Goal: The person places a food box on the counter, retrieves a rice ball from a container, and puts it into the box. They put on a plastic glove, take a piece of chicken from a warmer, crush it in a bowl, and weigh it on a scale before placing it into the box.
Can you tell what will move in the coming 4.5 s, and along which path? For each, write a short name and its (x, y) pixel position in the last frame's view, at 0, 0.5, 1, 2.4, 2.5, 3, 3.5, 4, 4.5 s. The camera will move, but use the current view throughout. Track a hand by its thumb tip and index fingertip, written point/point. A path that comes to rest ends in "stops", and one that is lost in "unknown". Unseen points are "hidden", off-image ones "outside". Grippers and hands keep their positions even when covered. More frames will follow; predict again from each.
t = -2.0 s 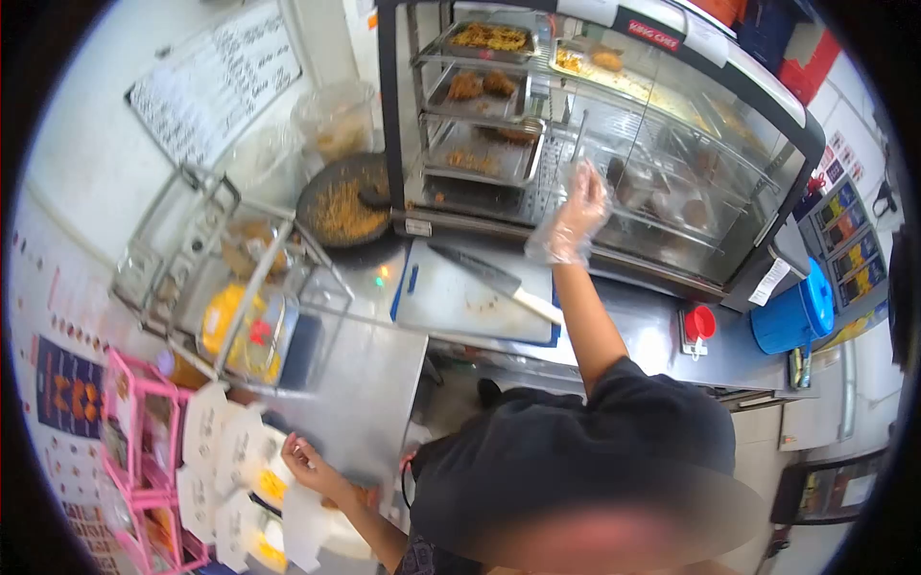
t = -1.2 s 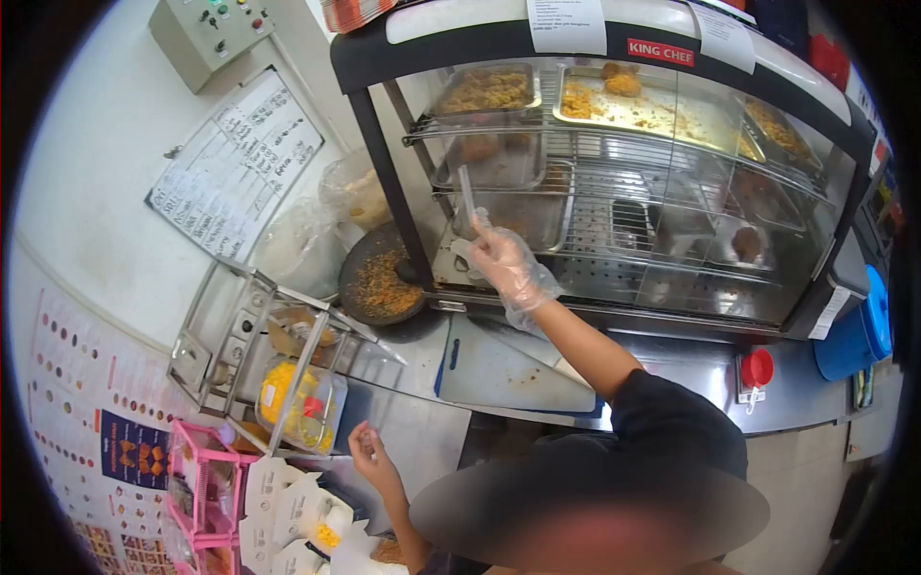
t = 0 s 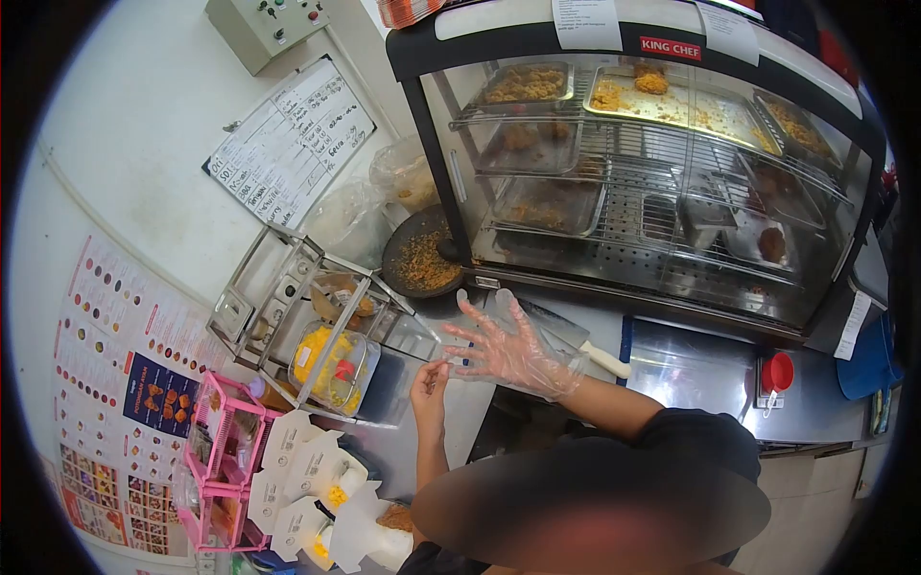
clear plastic glove: (511, 349) (523, 352) (532, 339) (492, 316) (497, 315) (503, 307) (496, 318) (429, 240) (438, 264)
dark stone pestle: (448, 249) (448, 249) (448, 249) (448, 249) (448, 249) (456, 250) (461, 250) (397, 241) (417, 234)
left hand: (445, 367)/(443, 360) (451, 357)/(451, 351) (473, 324)/(472, 320) (413, 262)/(409, 261) (425, 260)/(422, 256) (450, 257)/(450, 237) (457, 259)/(455, 240) (409, 235)/(399, 234) (412, 219)/(399, 220)
right hand: (518, 295)/(461, 302) (538, 297)/(477, 309) (549, 278)/(494, 297) (510, 286)/(480, 298) (519, 281)/(486, 297) (527, 283)/(496, 296) (513, 292)/(484, 306) (415, 275)/(407, 246) (413, 287)/(426, 280)

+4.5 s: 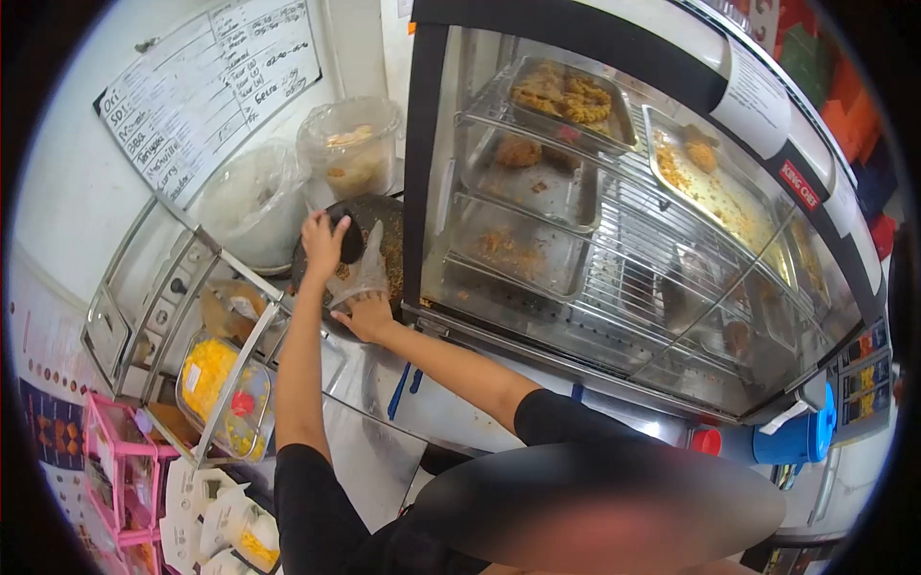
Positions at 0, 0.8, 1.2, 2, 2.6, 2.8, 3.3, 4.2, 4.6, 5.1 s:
clear plastic glove: (363, 273) (367, 268) (369, 250) stops
dark stone pestle: (347, 239) (382, 264) hidden hidden hidden hidden hidden hidden hidden hidden
green sauce packet: hidden hidden hidden hidden hidden hidden (221, 486) outside hidden hidden
left hand: (346, 221)/(327, 217) (370, 264)/(366, 252) (321, 441)/(335, 434) (310, 470)/(332, 466) (308, 471)/(329, 465) (310, 470)/(331, 464) (320, 540)/(311, 532) outside outside outside
right hand: (334, 315)/(349, 302) (370, 314)/(366, 312) (251, 200)/(247, 196) (275, 186)/(276, 183) (268, 166)/(269, 163) (247, 151)/(250, 145) (224, 469)/(201, 456) outside outside outside

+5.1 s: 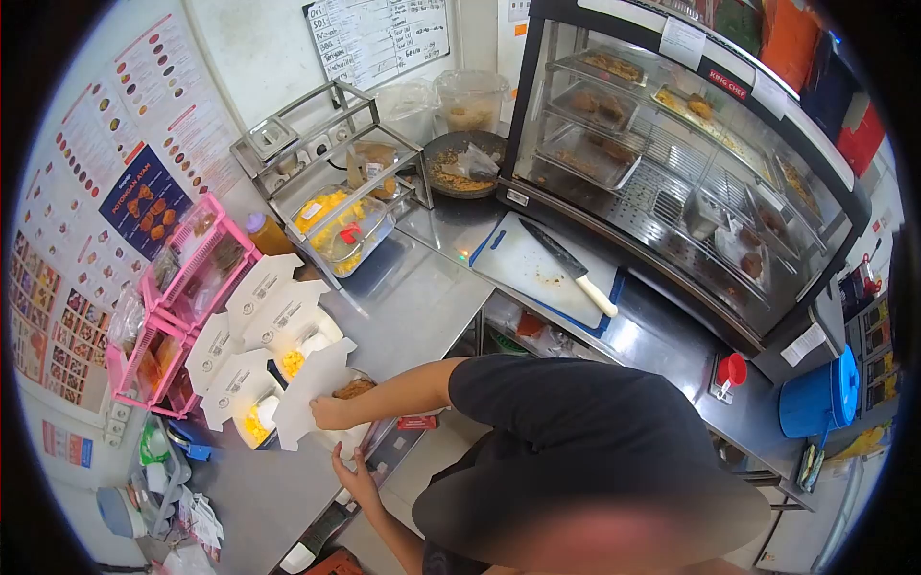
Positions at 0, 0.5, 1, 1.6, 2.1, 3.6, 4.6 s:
left hand: (356, 450)/(340, 444) (323, 455)/(316, 454) (323, 455)/(319, 449) (327, 454)/(319, 452) (341, 448)/(315, 451) (343, 574)/(357, 565) unknown
right hand: (322, 424)/(326, 420) (360, 429)/(346, 432) (349, 439)/(333, 438) (329, 444)/(314, 435) (324, 437)/(314, 424) (160, 396)/(151, 384) unknown

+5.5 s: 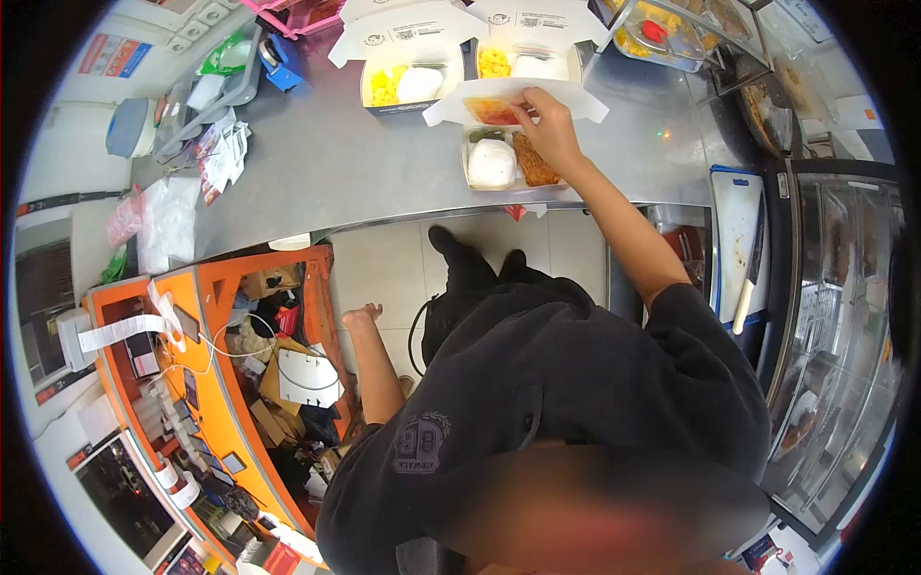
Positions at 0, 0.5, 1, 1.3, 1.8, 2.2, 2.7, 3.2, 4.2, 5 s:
paper food box with rice and fried chicken: (511, 155) (511, 155) (516, 150) (514, 154) (471, 150) (425, 146) (425, 146) (425, 146) (278, 150) hidden
orange-red sauce packet: (494, 111) (504, 132) (550, 144) (550, 144) (550, 144) (550, 144) (550, 144) (550, 144) (550, 144) hidden
left hand: (343, 316)/(362, 308) (334, 294)/(355, 286) (329, 226)/(333, 215) (425, 154)/(422, 148) (433, 143)/(403, 137) (388, 149)/(362, 140) (336, 213)/(340, 213) (304, 258)/(308, 251) (252, 187)/(246, 202) (621, 263)/(613, 267)
right hand: (514, 110)/(517, 105) (501, 118)/(503, 115) (553, 132)/(555, 116) (578, 142)/(576, 136) (522, 139)/(528, 136) (472, 133)/(481, 133) (594, 216)/(587, 226) (557, 207)/(554, 203) (426, 115)/(426, 118) (784, 496)/(778, 507)

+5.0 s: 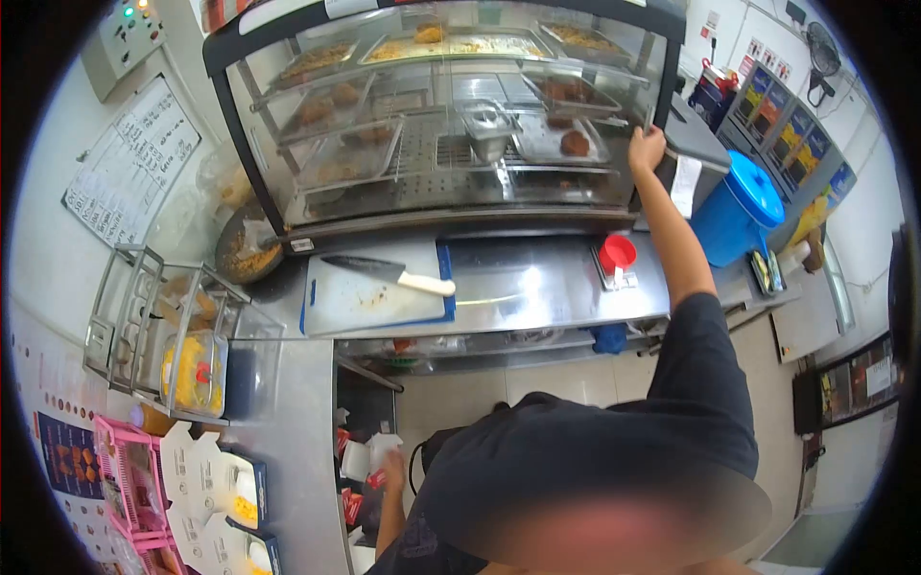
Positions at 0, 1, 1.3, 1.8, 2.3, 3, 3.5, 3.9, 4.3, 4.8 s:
sliding glass warmer door: (561, 129) (393, 113) (384, 116) (370, 128) stops
white, orange and green paper box: hidden hidden hidden hidden hidden outside (219, 7) (302, 84) (463, 254) (527, 284)
left hand: (385, 446)/(395, 446) (524, 350)/(526, 352) (525, 352)/(527, 351) (443, 375)/(447, 369) (165, 184)/(161, 165) outside outside unknown
right hand: (637, 126)/(652, 127) (451, 124)/(474, 112) (433, 130)/(463, 118) (326, 97)/(337, 86) outside outside outside unknown

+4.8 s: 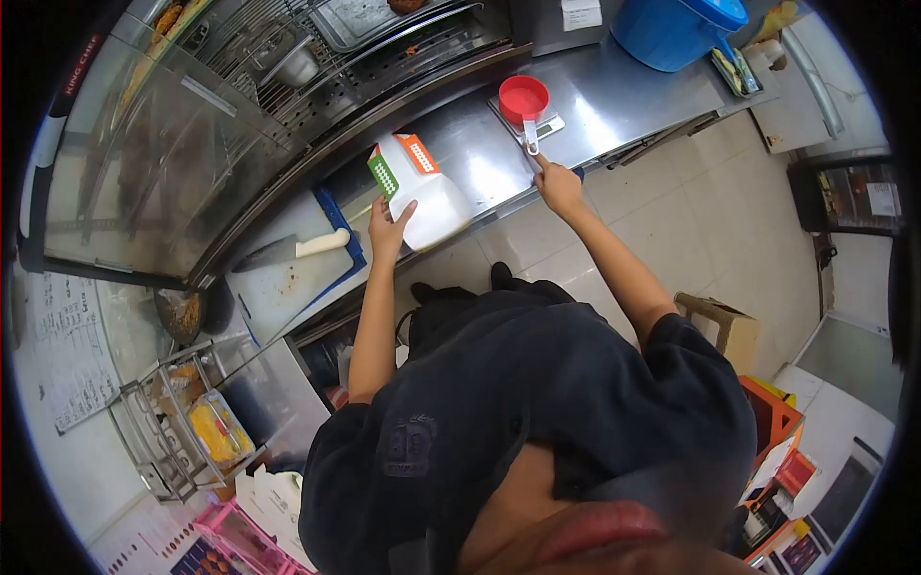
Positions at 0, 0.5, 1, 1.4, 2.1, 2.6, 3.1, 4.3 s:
clear plastic glove: (166, 302) (166, 302) (166, 302) (163, 320) (156, 335) (139, 334) (379, 154) (569, 93)
metal tongs: (517, 139) (522, 151) hidden hidden hidden hidden hidden (486, 103)
left hand: (415, 204)/(391, 194) (363, 241)/(339, 229) (223, 348)/(229, 339) (191, 364)/(193, 352) (183, 359)/(177, 358) (164, 324)/(157, 330) (458, 185)/(457, 171) (578, 158)/(584, 149)
right hand: (539, 175)/(534, 152) (533, 182)/(535, 166) (279, 337)/(273, 335) (168, 313)/(158, 300) (157, 330)/(163, 328) (157, 321)/(156, 322) (479, 116)/(415, 137) (592, 68)/(566, 76)

